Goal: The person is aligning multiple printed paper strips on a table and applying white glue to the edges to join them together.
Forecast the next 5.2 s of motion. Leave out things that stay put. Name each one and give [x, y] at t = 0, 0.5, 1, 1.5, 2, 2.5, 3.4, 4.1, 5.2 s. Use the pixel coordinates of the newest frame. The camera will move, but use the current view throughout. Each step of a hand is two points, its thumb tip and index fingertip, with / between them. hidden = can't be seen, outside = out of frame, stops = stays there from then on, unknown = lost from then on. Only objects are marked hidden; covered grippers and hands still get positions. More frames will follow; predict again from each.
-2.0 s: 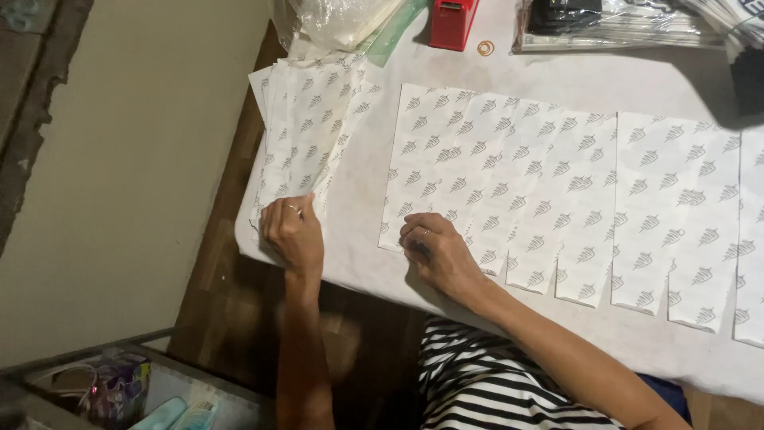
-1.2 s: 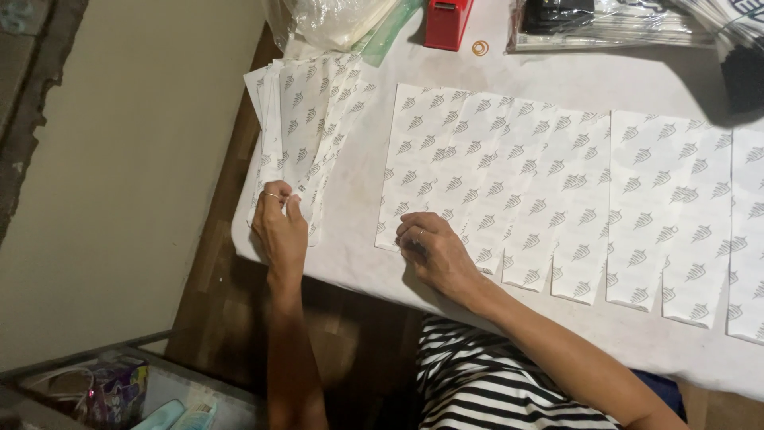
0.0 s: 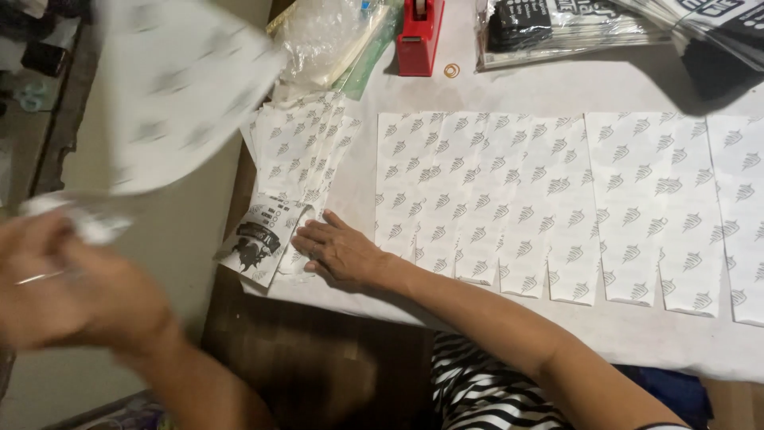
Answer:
white leaf-patterned paper strip: [167, 113] [278, 142] [303, 126] [353, 176] [358, 184] [359, 179] [359, 179] [341, 185] [341, 185]
left hand: [40, 235]/[54, 231] [261, 179]/[272, 182] [322, 193]/[327, 186] [358, 239]/[364, 236] [348, 271]/[344, 255] [349, 270]/[347, 265] [348, 261]/[340, 256] [356, 253]/[359, 246] outside
right hand: [301, 268]/[298, 242] [293, 243]/[293, 199] [304, 260]/[303, 235] [409, 239]/[399, 226] [377, 257]/[371, 253] [357, 267]/[358, 268] [361, 261]/[359, 263] [534, 235]/[535, 235] outside

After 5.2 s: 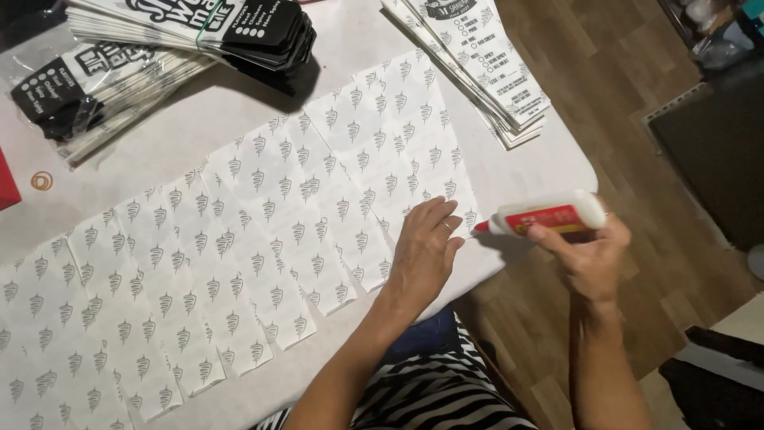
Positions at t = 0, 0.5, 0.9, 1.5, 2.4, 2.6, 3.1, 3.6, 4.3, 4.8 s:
white glue bottle with red label: [544, 217] [542, 216] [551, 214] [521, 223] [561, 212] [521, 231] [472, 246] [470, 245] [461, 253] [411, 272]
left hand: [460, 238]/[459, 221] [463, 247]/[458, 220] [467, 243]/[459, 220] [444, 227]/[456, 223] [416, 228]/[428, 222] [420, 253]/[418, 242] [431, 275]/[419, 243] [414, 251]/[418, 244] [380, 283]/[378, 273] [387, 300]/[376, 272]
right hand: [530, 228]/[551, 210] [528, 226]/[544, 208] [538, 223]/[554, 208] [505, 231]/[527, 213] [556, 216]/[567, 211] [516, 234]/[532, 221] [464, 260]/[481, 238] [461, 259]/[478, 237] [459, 261]/[476, 239] [414, 284]/[426, 260]

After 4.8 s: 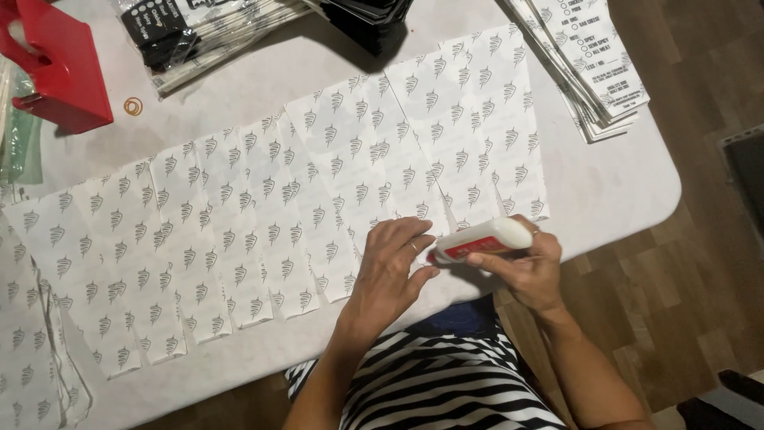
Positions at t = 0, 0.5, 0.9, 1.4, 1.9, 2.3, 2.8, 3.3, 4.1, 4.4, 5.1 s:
white glue bottle with red label: [482, 240] [484, 243] [528, 234] [459, 246] [453, 246] [435, 256] [486, 240] [392, 274] [382, 273] [428, 256] [332, 286]
left hand: [437, 271]/[432, 241] [424, 249]/[432, 242] [413, 246]/[429, 242] [391, 279]/[386, 260] [392, 277]/[386, 258] [380, 265]/[388, 261] [355, 273]/[364, 267] [352, 311]/[336, 278] [330, 285]/[333, 277] [317, 288]/[328, 281] [305, 327]/[290, 298]
right hand: [468, 259]/[485, 237] [471, 259]/[487, 238] [512, 246]/[532, 226] [446, 267]/[461, 245] [440, 266]/[454, 243] [422, 277]/[437, 254] [470, 255]/[487, 234] [382, 295]/[392, 273] [375, 293]/[385, 272] [417, 276]/[431, 253] [328, 307]/[335, 282]

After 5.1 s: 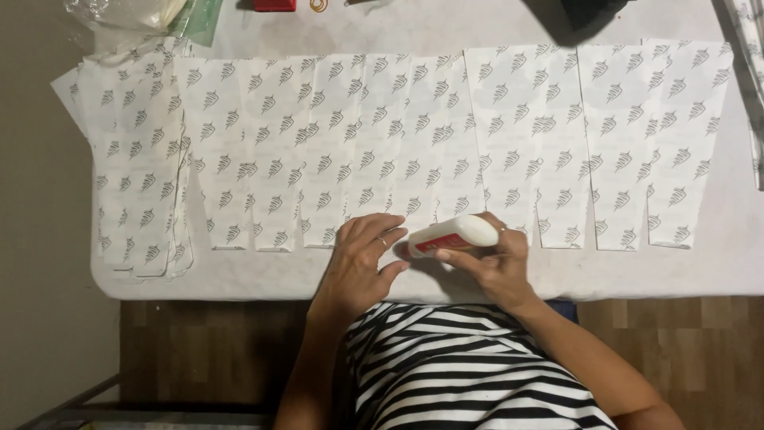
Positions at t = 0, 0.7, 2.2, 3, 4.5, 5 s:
white glue bottle with red label: [451, 236] [454, 239] [390, 223] [393, 224] [375, 220] [371, 221]
left hand: [407, 267]/[404, 234] [399, 243]/[405, 234] [360, 263]/[357, 234] [340, 235]/[359, 230] [314, 244]/[317, 231] [293, 236]/[317, 231]
right hand: [440, 255]/[455, 234] [441, 255]/[456, 236] [381, 242]/[393, 221] [385, 244]/[398, 222] [364, 240]/[374, 217] [361, 240]/[372, 215]

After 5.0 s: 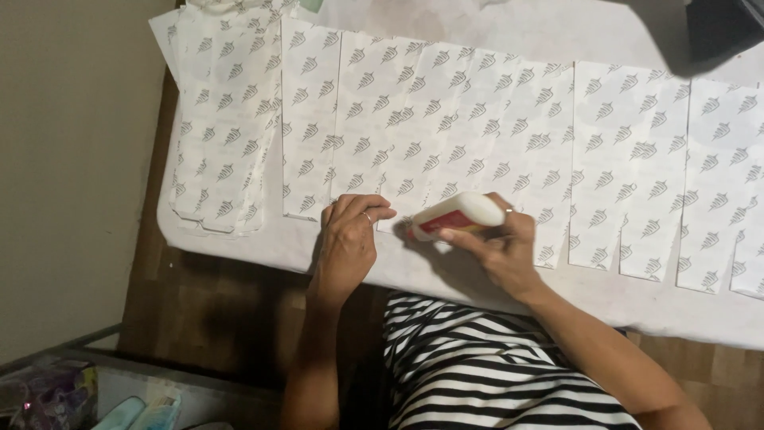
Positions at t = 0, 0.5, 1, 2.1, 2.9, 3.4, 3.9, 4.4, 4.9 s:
white glue bottle with red label: [454, 217] [398, 200] [393, 200] [357, 200] [337, 185] [307, 188] [320, 189] [349, 184] outside
left hand: [369, 218]/[393, 217] [340, 221]/[341, 207] [337, 225]/[339, 211] [317, 217]/[335, 209] [291, 212]/[291, 204] [287, 230]/[287, 207] [283, 217]/[290, 205] [269, 214]/[291, 206] [298, 204]/[317, 191]
right hand: [439, 234]/[456, 211] [390, 218]/[406, 197] [385, 219]/[400, 193] [354, 220]/[366, 198] [332, 206]/[345, 180] [303, 207]/[313, 183] [315, 211]/[328, 185] [342, 203]/[355, 176] outside

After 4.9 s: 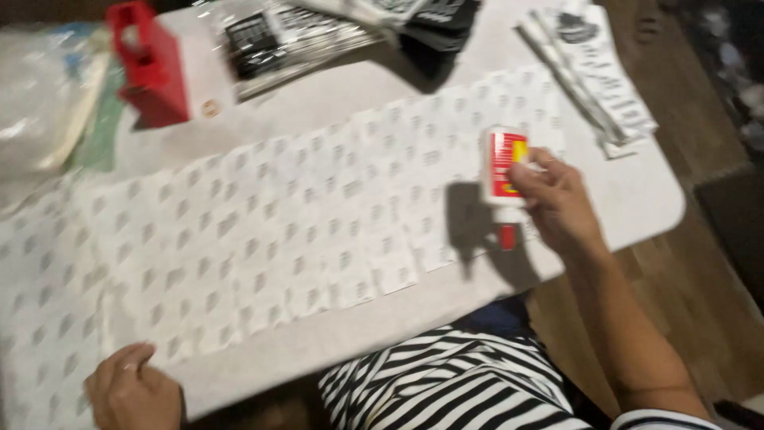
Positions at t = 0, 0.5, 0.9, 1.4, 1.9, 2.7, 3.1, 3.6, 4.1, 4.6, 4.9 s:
white glue bottle with red label: [505, 177] [603, 174] [615, 164] stops
left hand: [138, 369]/[153, 344] [461, 213]/[460, 212] [525, 204]/[525, 188] [532, 202]/[526, 195] [527, 199]/[521, 198] [519, 194]/[520, 192] [527, 191]/[521, 187] [522, 193]/[521, 188] [522, 194]/[520, 190] [486, 212]/[490, 198] [483, 230]/[483, 218]
right hand: [512, 172]/[509, 161] [608, 177]/[622, 152] [565, 191]/[557, 181] [560, 192]/[554, 188] [560, 186]/[551, 189] [535, 183]/[545, 173] [541, 182]/[542, 175] [532, 186]/[543, 172] [540, 182]/[544, 173] [533, 196]/[533, 183] [514, 214]/[511, 205]

